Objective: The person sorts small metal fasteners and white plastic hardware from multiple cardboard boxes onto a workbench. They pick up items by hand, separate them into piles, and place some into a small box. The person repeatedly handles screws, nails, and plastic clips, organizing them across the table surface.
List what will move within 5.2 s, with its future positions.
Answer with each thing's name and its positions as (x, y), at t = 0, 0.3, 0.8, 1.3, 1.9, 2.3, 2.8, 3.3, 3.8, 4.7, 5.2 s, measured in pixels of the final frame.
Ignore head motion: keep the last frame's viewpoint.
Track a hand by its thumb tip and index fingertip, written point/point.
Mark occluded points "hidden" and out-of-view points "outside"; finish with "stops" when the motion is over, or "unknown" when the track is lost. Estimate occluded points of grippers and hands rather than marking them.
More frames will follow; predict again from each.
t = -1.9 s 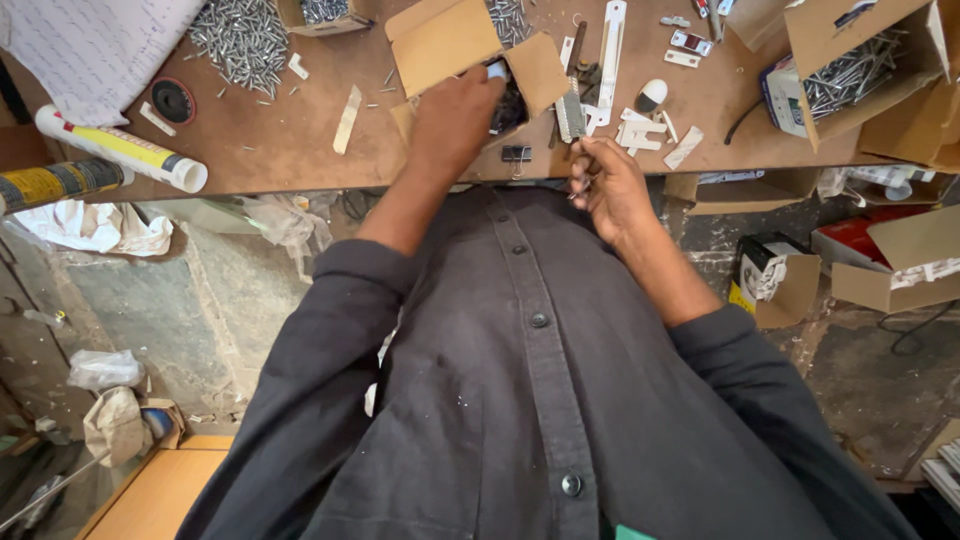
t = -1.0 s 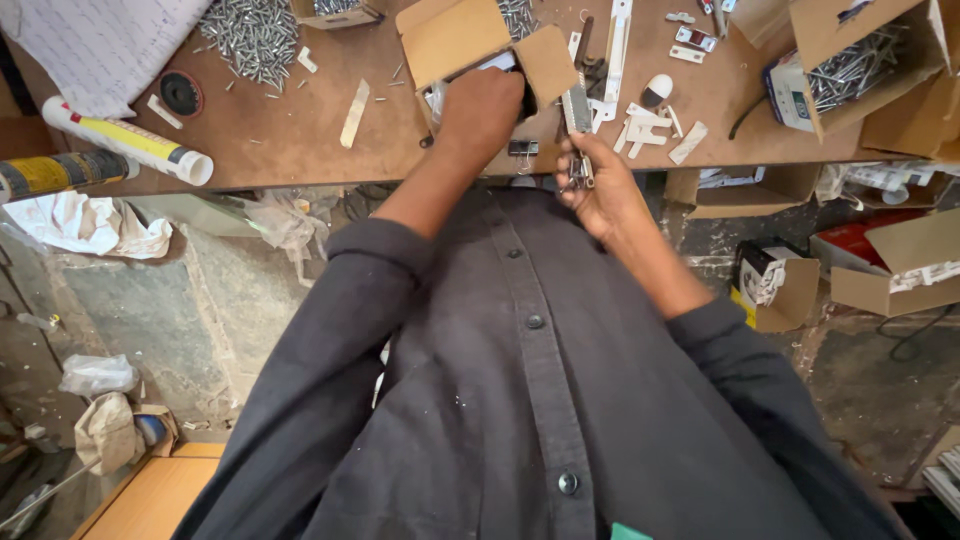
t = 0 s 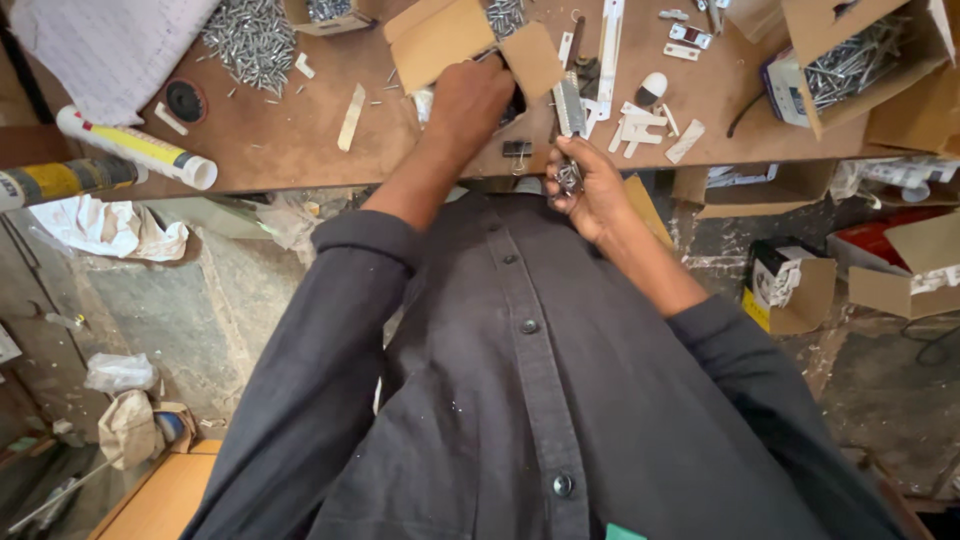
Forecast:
small cardboard box with white lid: (471, 81) (451, 84) (448, 78) (444, 79) (448, 75) (447, 82) (450, 85) (450, 85) (450, 85) (453, 88) (449, 93)
bunch of shiny metal clips: (569, 175) (583, 184) (579, 173) (586, 183) (587, 179) (588, 180) (553, 156) (502, 93) (667, 96) outside outside
small metal clip: hidden hidden hidden hidden hidden hidden (439, 68) (450, 80) (466, 81) hidden hidden
left hand: (498, 87)/(500, 86) (458, 92)/(458, 88) (464, 86)/(468, 79) (453, 88)/(458, 85) (468, 73)/(469, 75) (458, 83)/(459, 83) (443, 81)/(448, 65) (456, 94)/(455, 78) (469, 92)/(464, 66) (451, 144)/(448, 117) (442, 165)/(425, 138)
right hand: (565, 141)/(561, 156) (585, 148)/(578, 161) (576, 136)/(572, 151) (586, 146)/(580, 159) (587, 143)/(579, 156) (591, 144)/(583, 157) (549, 118)/(542, 129) (460, 87)/(463, 74) (478, 77)/(473, 93) outside outside

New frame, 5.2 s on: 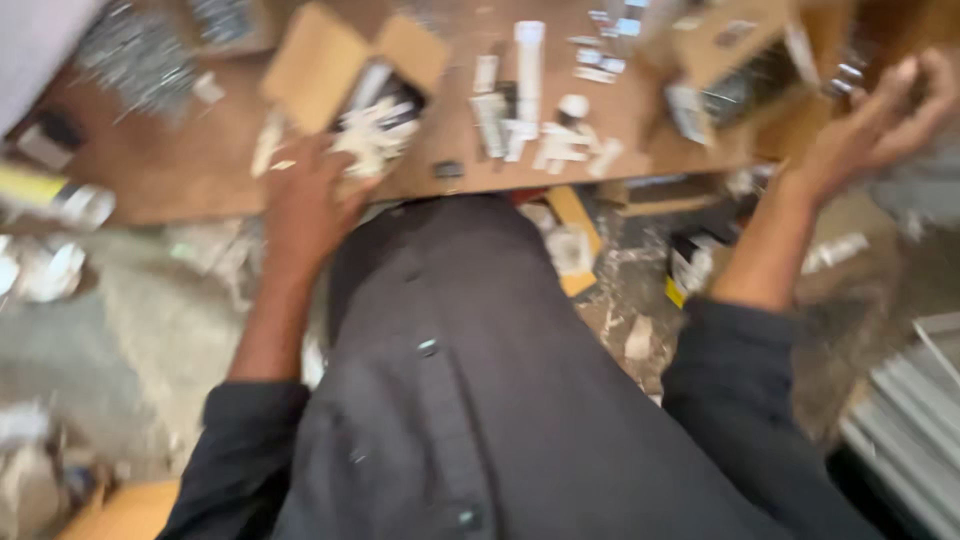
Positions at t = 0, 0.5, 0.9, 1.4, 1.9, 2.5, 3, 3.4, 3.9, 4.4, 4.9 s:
flat metal latch pieces: hidden hidden hidden hidden hidden (416, 113) (410, 135) (408, 153) (539, 139) (674, 124) (815, 109)
left hand: (371, 189)/(350, 162) (388, 138)/(393, 110) (368, 159)/(373, 151) (364, 167)/(372, 156) (354, 173)/(361, 167) (365, 173)/(365, 151) (391, 97)/(387, 81) (375, 100)/(368, 87) (381, 118)/(383, 120) (378, 113)/(382, 105) (371, 122)/(372, 126)
right hand: (904, 73)/(916, 61) (413, 190)/(399, 137) (408, 190)/(398, 144) (407, 150)/(410, 125) (390, 153)/(392, 136) (433, 139)/(420, 119) (426, 139)/(419, 138) (418, 154)/(417, 149) (817, 119)/(842, 112) (865, 125)/(857, 126) (822, 116)/(830, 116)

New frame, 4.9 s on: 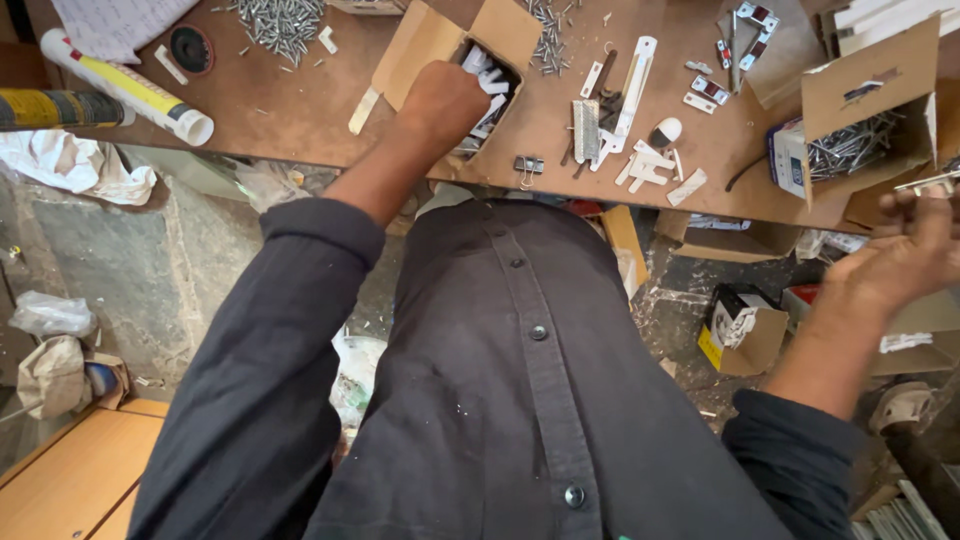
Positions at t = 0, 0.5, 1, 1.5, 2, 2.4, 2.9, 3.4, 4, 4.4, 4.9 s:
small cardboard box with white lid: (471, 96) (469, 96) (465, 92) (478, 96) (468, 95) (465, 96) (463, 97) (464, 96) (460, 101) (438, 107) (448, 112)
flat metal latch pieces: (927, 185) (805, 180) (540, 168) (565, 200) (612, 216) (678, 188) outside hidden hidden hidden hidden
left hand: (463, 104)/(462, 109) (455, 105)/(467, 81) (508, 154)/(514, 124) (475, 95)/(476, 96) (429, 120)/(435, 85) (432, 135)/(435, 131) (440, 142)/(438, 127) (448, 160)/(449, 135) (439, 158)/(414, 122) (389, 136)/(374, 98) (392, 133)/(386, 103)
right hand: (933, 194)/(942, 195) (812, 189)/(838, 175) (566, 138)/(541, 152) (572, 165)/(561, 178) (628, 191)/(621, 189) (692, 175)/(700, 160) outside (465, 175)/(459, 131) (519, 116)/(481, 95) (483, 141)/(479, 133) (491, 131)/(488, 119)

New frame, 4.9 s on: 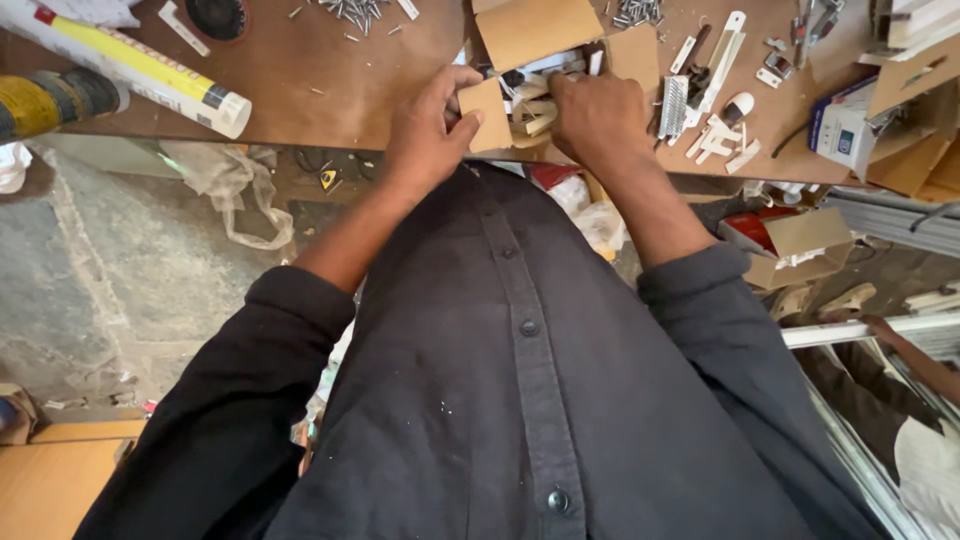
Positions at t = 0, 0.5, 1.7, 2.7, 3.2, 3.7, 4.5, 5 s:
small cardboard box with white lid: (546, 90) (548, 87) (550, 89) (547, 88) (544, 87) (545, 86) (526, 77) (573, 87)
small metal latch plate: hidden hidden hidden hidden hidden hidden (690, 65) outside
left hand: (478, 114)/(475, 80) (482, 115)/(476, 81) (483, 114)/(477, 81) (478, 119)/(475, 90) (480, 120)/(475, 89) (478, 117)/(473, 85) (451, 123)/(426, 85) (545, 141)/(544, 122)
right hand: (571, 106)/(561, 92) (581, 120)/(559, 112) (548, 100)/(553, 77) (539, 122)/(520, 84) (521, 85)/(530, 69) (513, 90)/(515, 79) (706, 90)/(705, 75) outside

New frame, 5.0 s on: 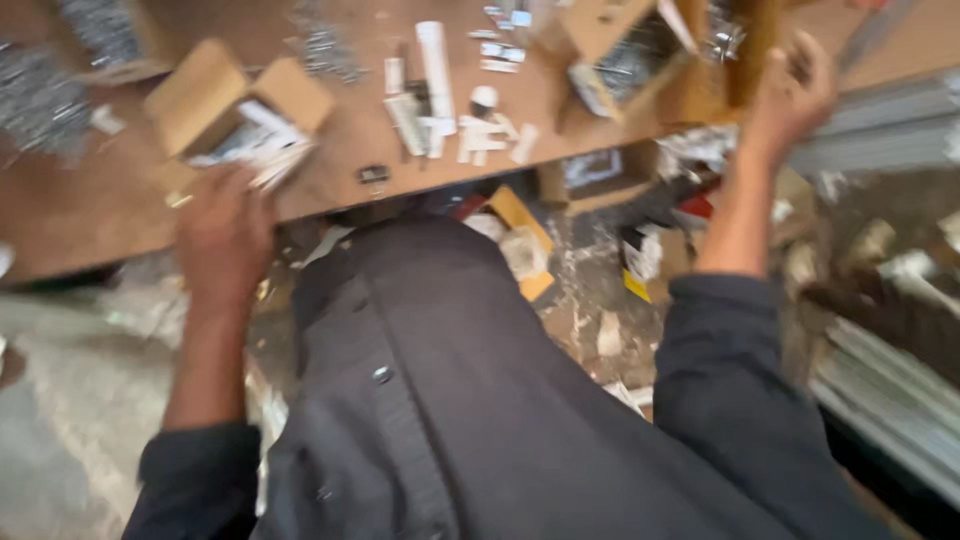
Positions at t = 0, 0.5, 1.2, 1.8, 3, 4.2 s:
small cardboard box with white lid: (249, 138) (248, 145) (262, 145) (258, 148) (248, 161) (85, 77)
left hand: (265, 194)/(254, 178) (319, 152)/(271, 132) (239, 196)/(195, 196) (245, 165)/(168, 123) (267, 212)/(244, 187) (152, 145)/(54, 81)
right hand: (788, 49)/(804, 31) (493, 156)/(494, 149) (460, 162)/(458, 154) (311, 200)/(302, 169) (314, 161)/(296, 145) (420, 153)/(426, 140)

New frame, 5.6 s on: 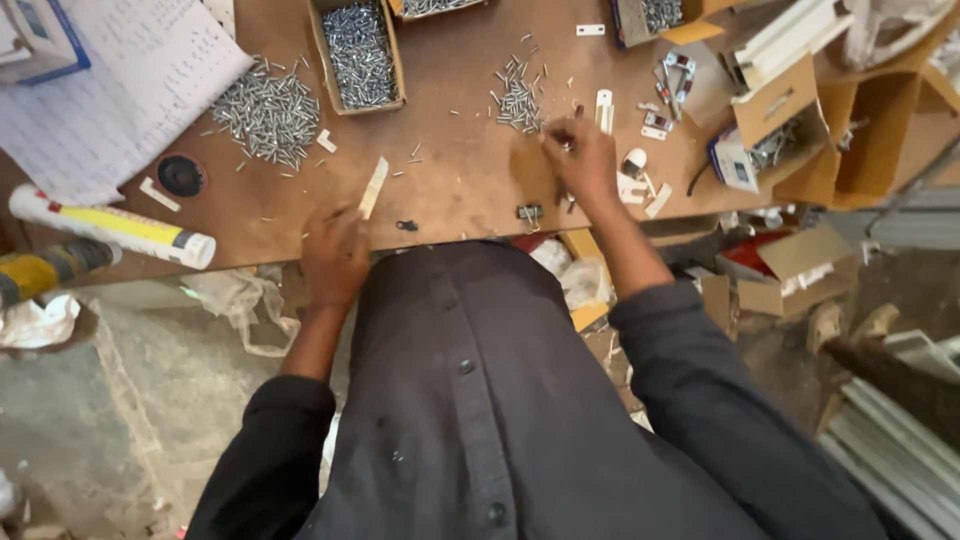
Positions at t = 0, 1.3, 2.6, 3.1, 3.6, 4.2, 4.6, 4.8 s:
handful of small screws: hidden hidden (497, 102) (421, 167) (353, 226) (361, 268) (374, 298) (380, 291)
left hand: (361, 231)/(360, 210) (361, 332)/(349, 322) (370, 168)/(370, 178) (362, 152)/(387, 158) (353, 202)/(368, 201) (349, 248)/(360, 238) (360, 279)/(371, 269) (367, 274)/(375, 262)
right hand: (543, 139)/(551, 130) (523, 52)/(529, 38) (505, 73)/(499, 74) (355, 198)/(362, 176) (462, 221)/(467, 216) (533, 70)/(534, 59) (510, 70)/(507, 61) (520, 72)/(511, 65)

